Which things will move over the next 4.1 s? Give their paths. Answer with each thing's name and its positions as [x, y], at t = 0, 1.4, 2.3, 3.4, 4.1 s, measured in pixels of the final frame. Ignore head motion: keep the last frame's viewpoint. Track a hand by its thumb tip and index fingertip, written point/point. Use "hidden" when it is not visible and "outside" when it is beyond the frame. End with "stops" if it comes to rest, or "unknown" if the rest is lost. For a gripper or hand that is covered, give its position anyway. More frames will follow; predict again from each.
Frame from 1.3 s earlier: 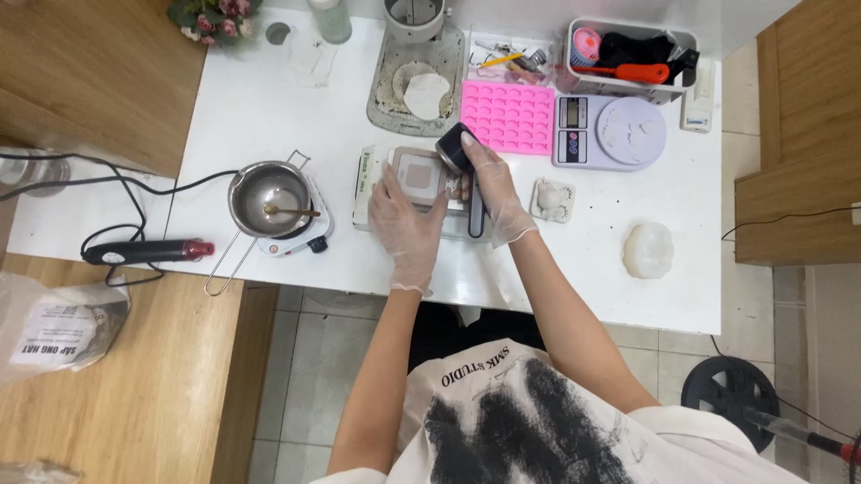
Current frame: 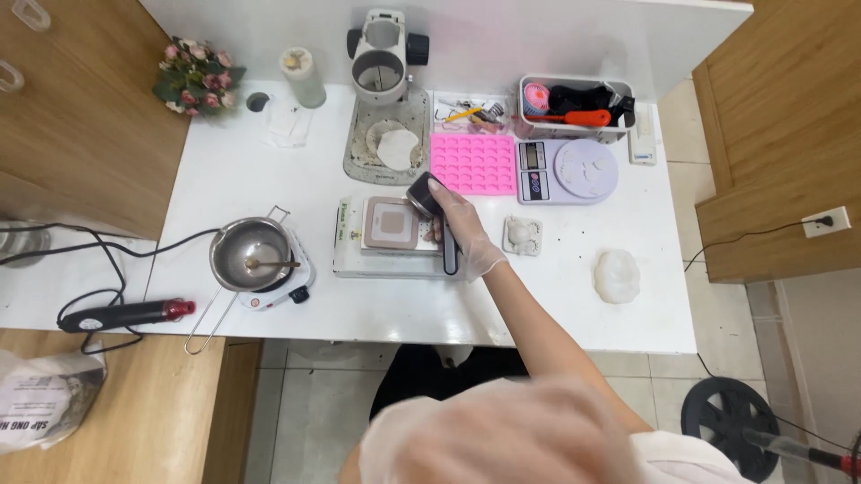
left hand: [546, 447]/[547, 390] [421, 238]/[368, 201] [411, 239]/[359, 210] stops

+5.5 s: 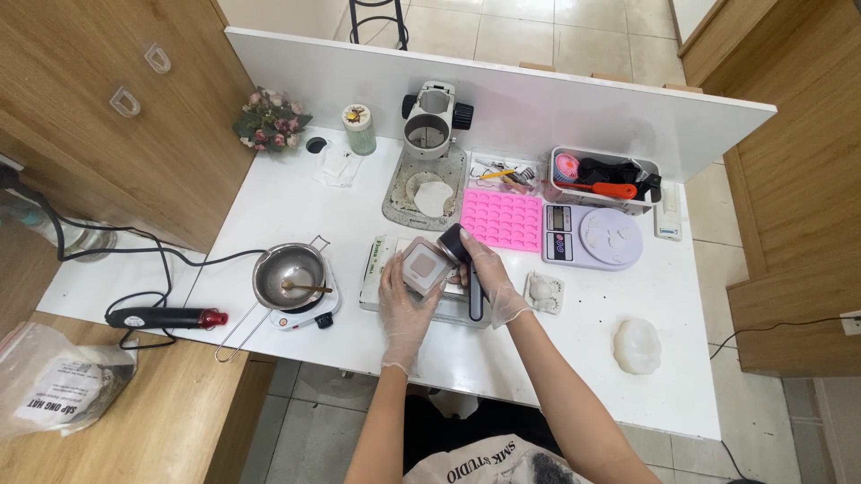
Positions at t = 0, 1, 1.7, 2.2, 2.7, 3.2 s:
right hand: [466, 232]/[454, 251] [465, 235]/[452, 252] [465, 239]/[450, 255] [474, 236]/[467, 239] [470, 241]/[462, 247] [468, 240]/[462, 246]

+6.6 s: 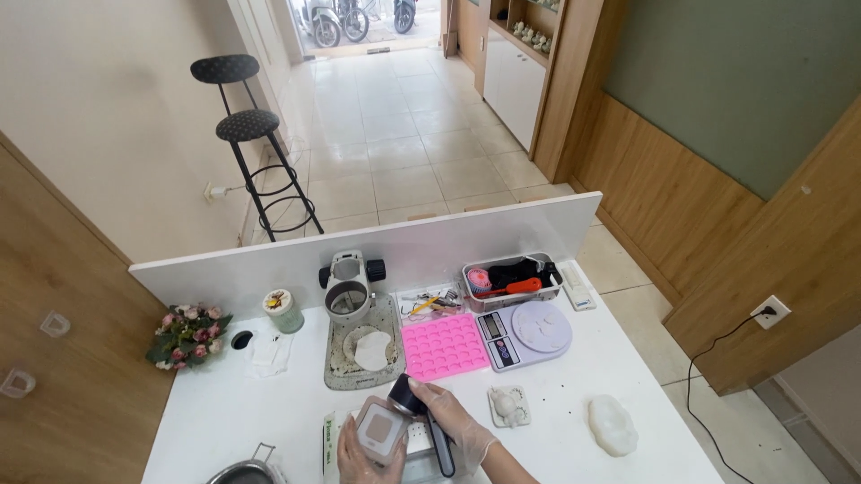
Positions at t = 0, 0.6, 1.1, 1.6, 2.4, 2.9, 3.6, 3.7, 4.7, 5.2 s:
black handheld fan with gray handle: [425, 417] [429, 414] [429, 413] [432, 404] [432, 398] [432, 401] [432, 402] [434, 401] [431, 404] [428, 404]
right hand: [415, 383]/[410, 389] [418, 380]/[407, 390] [420, 381]/[407, 387] [422, 371]/[411, 378] [424, 367]/[414, 382] [426, 369]/[417, 382] [425, 369]/[414, 383] [425, 369]/[414, 383] [422, 372]/[411, 382] [419, 374]/[411, 382]

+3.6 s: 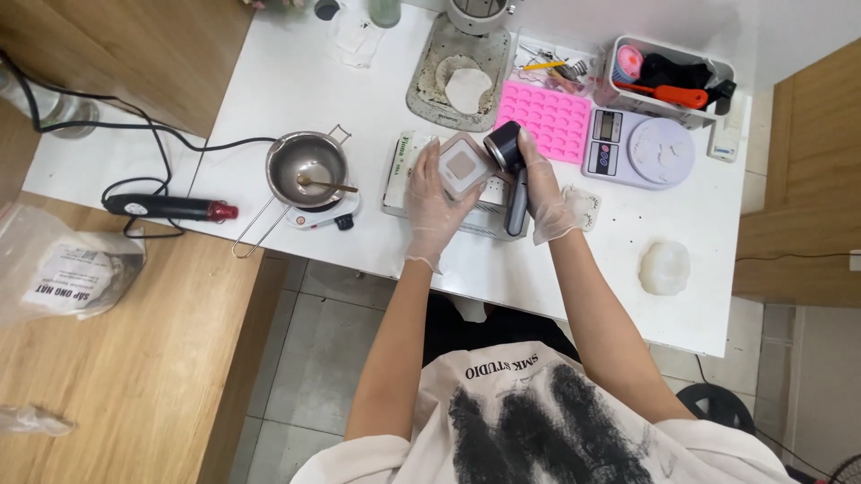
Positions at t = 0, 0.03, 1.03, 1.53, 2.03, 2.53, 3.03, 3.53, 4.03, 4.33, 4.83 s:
left hand: [482, 188]/[434, 138] [482, 188]/[434, 139] [477, 188]/[433, 142] [480, 192]/[433, 140] [480, 193]/[441, 138] [474, 191]/[429, 144] [474, 191]/[430, 143] [473, 192]/[429, 144] [477, 199]/[453, 147] [484, 199]/[474, 156] [483, 197]/[464, 154]
right hand: [525, 132]/[500, 144] [526, 132]/[500, 144] [520, 134]/[496, 141] [517, 135]/[496, 142] [516, 135]/[496, 140] [514, 134]/[496, 139] [517, 135]/[497, 138] [510, 135]/[498, 136] stops

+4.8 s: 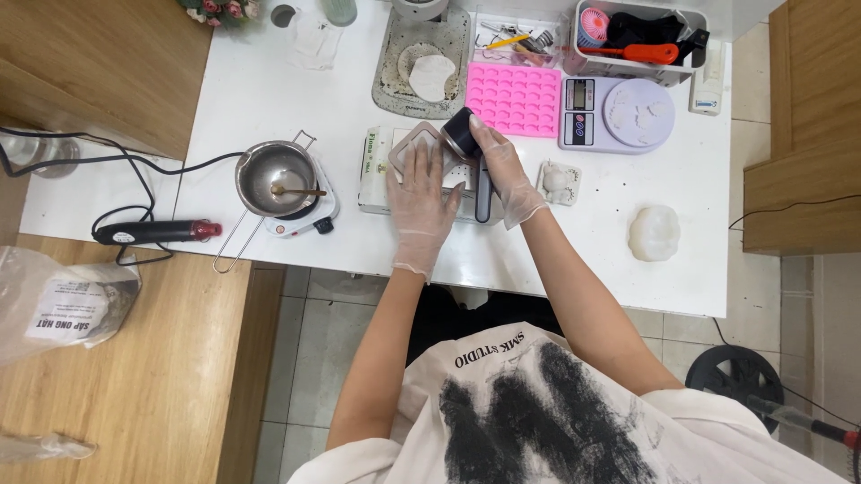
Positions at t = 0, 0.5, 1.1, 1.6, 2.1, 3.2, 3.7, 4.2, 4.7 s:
left hand: [460, 185]/[434, 144] [462, 187]/[436, 141] [461, 186]/[433, 141] [458, 184]/[428, 138] [450, 182]/[417, 137] [445, 188]/[391, 128] [468, 176]/[390, 150] [468, 169]/[394, 144] [467, 173]/[398, 143]

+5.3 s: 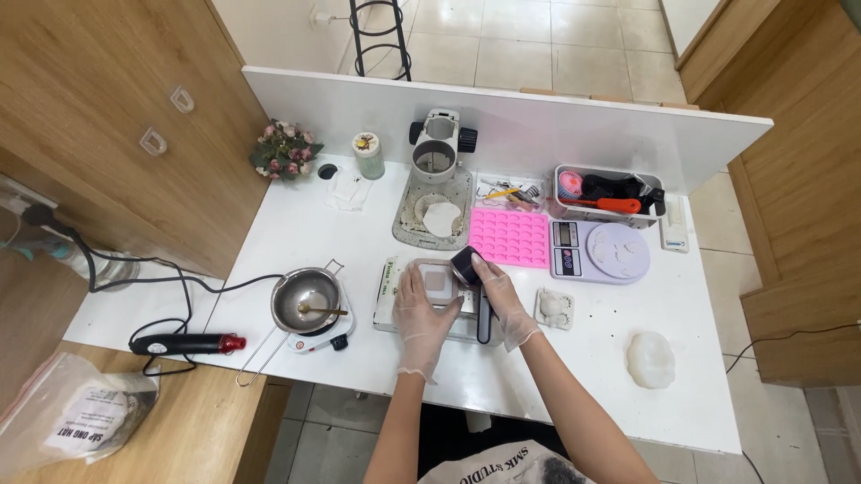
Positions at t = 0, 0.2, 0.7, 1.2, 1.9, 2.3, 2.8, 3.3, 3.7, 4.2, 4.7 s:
square translucent mold with tan wax: [433, 281] [432, 283] [432, 280] [432, 278] [424, 271] [423, 268] [433, 278] [424, 275] [438, 273] [439, 265] [441, 264]
left hand: [457, 303]/[411, 263] [448, 305]/[414, 256] [456, 306]/[399, 263] [460, 301]/[389, 279] [461, 285]/[395, 263] [460, 285]/[392, 258] [464, 294]/[399, 265] [453, 291]/[391, 260] [462, 285]/[402, 253] [470, 281]/[409, 247] [467, 282]/[408, 248]
right hand: [475, 260]/[473, 263] [476, 260]/[474, 263] [478, 258]/[475, 260] [477, 257]/[478, 259] [477, 259]/[472, 261] [479, 265]/[476, 270] [482, 280]/[478, 276] [470, 272]/[467, 275] [475, 266]/[470, 266] [477, 252]/[470, 256] [475, 251]/[466, 255]

